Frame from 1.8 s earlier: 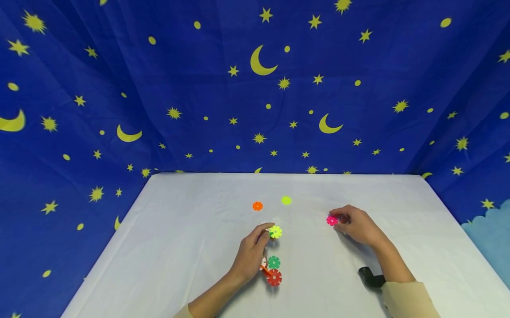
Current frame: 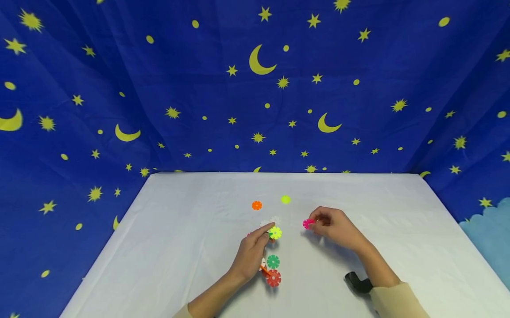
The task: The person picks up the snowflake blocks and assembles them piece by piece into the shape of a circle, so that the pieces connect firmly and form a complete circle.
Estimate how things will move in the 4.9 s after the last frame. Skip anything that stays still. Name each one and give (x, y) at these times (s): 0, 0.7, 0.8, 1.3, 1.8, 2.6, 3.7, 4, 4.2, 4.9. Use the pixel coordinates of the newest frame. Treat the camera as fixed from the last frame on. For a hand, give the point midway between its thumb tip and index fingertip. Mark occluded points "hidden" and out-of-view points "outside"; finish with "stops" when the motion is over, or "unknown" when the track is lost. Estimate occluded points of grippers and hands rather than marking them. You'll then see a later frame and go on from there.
pink snowflake block: (308, 223) (292, 234) (290, 235) (288, 236) (287, 236) (278, 228) (275, 227) (276, 228) (277, 229) (280, 234)
green snowflake block: (273, 261) (273, 261) (273, 261) (273, 261) (273, 261) (273, 261) (282, 252) (291, 234) (290, 231) (289, 237)
right hand: (310, 226) (293, 238) (292, 239) (285, 240) (283, 241) (280, 242) (280, 247) (288, 230) (288, 228) (285, 233)

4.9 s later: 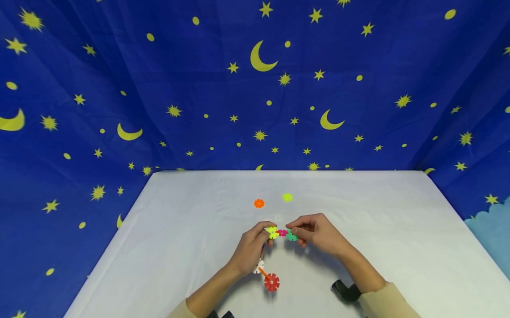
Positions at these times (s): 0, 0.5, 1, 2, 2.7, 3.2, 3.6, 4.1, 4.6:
multicolored snowflake block chain: (263, 258) (264, 262) (259, 258) (247, 247) (247, 249) (250, 251) stops
pink snowflake block: (282, 232) (282, 234) (277, 231) (261, 219) (262, 220) (266, 225) (269, 227) (263, 224) (261, 222)
green snowflake block: (292, 235) (291, 238) (286, 232) (270, 218) (271, 220) (275, 225) (277, 228) (271, 222) (267, 219)
pink snowflake block: (254, 234) (254, 234) (254, 234) (253, 237) (258, 230) (282, 219) stops
left hand: (270, 230) (271, 232) (269, 228) (253, 216) (254, 217) (259, 222) (262, 224) (258, 224) (256, 220)
right hand: (288, 231) (287, 232) (286, 223) (260, 245) (267, 244) (285, 231) (284, 217) (279, 220) (282, 222)

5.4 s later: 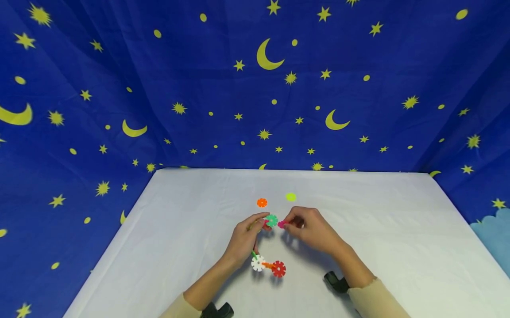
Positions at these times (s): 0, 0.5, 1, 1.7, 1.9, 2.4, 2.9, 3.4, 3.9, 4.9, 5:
green snowflake block: (272, 221) (272, 223) (271, 224) (270, 222) (266, 222) (258, 220) (258, 221) (259, 222) (260, 223) (264, 225) (265, 226)
pink snowflake block: (283, 224) (281, 225) (280, 225) (279, 222) (276, 221) (267, 219) (268, 221) (269, 222) (270, 223) (274, 225) (275, 226)
orange snowflake block: (262, 202) (262, 202) (262, 202) (262, 202) (262, 202) (262, 202) (261, 202) (265, 203) (274, 208) (288, 226) (286, 228)
right hand: (283, 228) (280, 230) (278, 231) (276, 226) (275, 224) (271, 211) (263, 201) (264, 204) (275, 206) (285, 224) (285, 224)

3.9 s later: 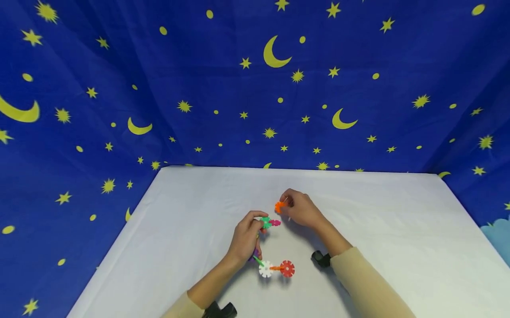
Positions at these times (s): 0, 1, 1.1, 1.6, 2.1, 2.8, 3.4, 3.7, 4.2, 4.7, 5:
multicolored snowflake block chain: (258, 257) (261, 261) (261, 261) (261, 262) (262, 264) (264, 266) (263, 272) stops
green snowflake block: (265, 223) (269, 225) (270, 226) (271, 226) (273, 229) (273, 227) (269, 234) (266, 235) (263, 233) stops
pink snowflake block: (276, 223) (279, 226) (280, 226) (281, 227) (282, 229) (282, 229) (280, 232) (277, 232) hidden hidden hidden
orange snowflake block: (280, 208) (293, 227) (292, 229) (292, 229) (292, 231) (290, 229) (289, 233) (286, 231) (280, 227) stops
left hand: (264, 219) (267, 221) (268, 221) (269, 223) (271, 225) (273, 226) (277, 233) (276, 233) (277, 225) stops
right hand: (280, 206) (291, 224) (290, 224) (289, 225) (289, 228) (290, 226) (287, 229) (294, 217) (300, 212) (302, 218) (299, 223)

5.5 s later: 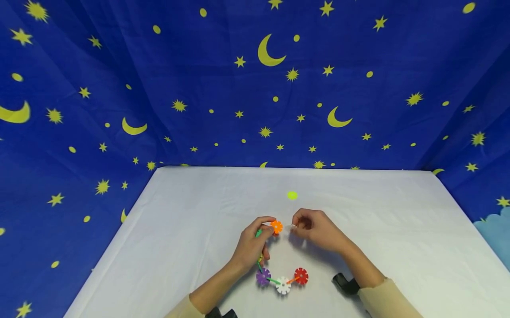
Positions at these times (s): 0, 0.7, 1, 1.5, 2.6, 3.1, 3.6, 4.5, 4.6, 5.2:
green snowflake block: (259, 232) (261, 234) (263, 236) (263, 238) (268, 247) (266, 247) (266, 246) hidden hidden hidden
clear snowflake block: (291, 227) (288, 230) (288, 231) (289, 229) (285, 231) (284, 231) stops
white snowflake block: hidden hidden hidden hidden (308, 215) (302, 223) (294, 231) (290, 234) stops
right hand: (291, 230) (287, 234) (286, 236) (287, 232) (310, 216) (301, 221) (293, 227) (288, 231) (288, 232) (287, 227)

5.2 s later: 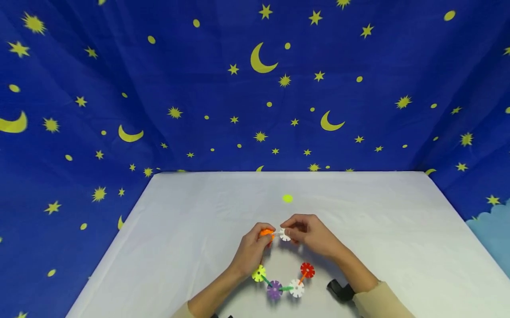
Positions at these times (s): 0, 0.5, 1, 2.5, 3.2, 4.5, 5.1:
white snowflake block: (284, 234) (280, 228) (280, 231) (277, 230) (276, 230) (274, 227) (279, 232)
neon yellow snowflake block: (288, 199) (288, 199) (288, 198) (291, 226) (289, 232) (284, 230) (289, 237)
right hand: (282, 230) (289, 210) (287, 197) (291, 228) (287, 236) (303, 243) (297, 241)

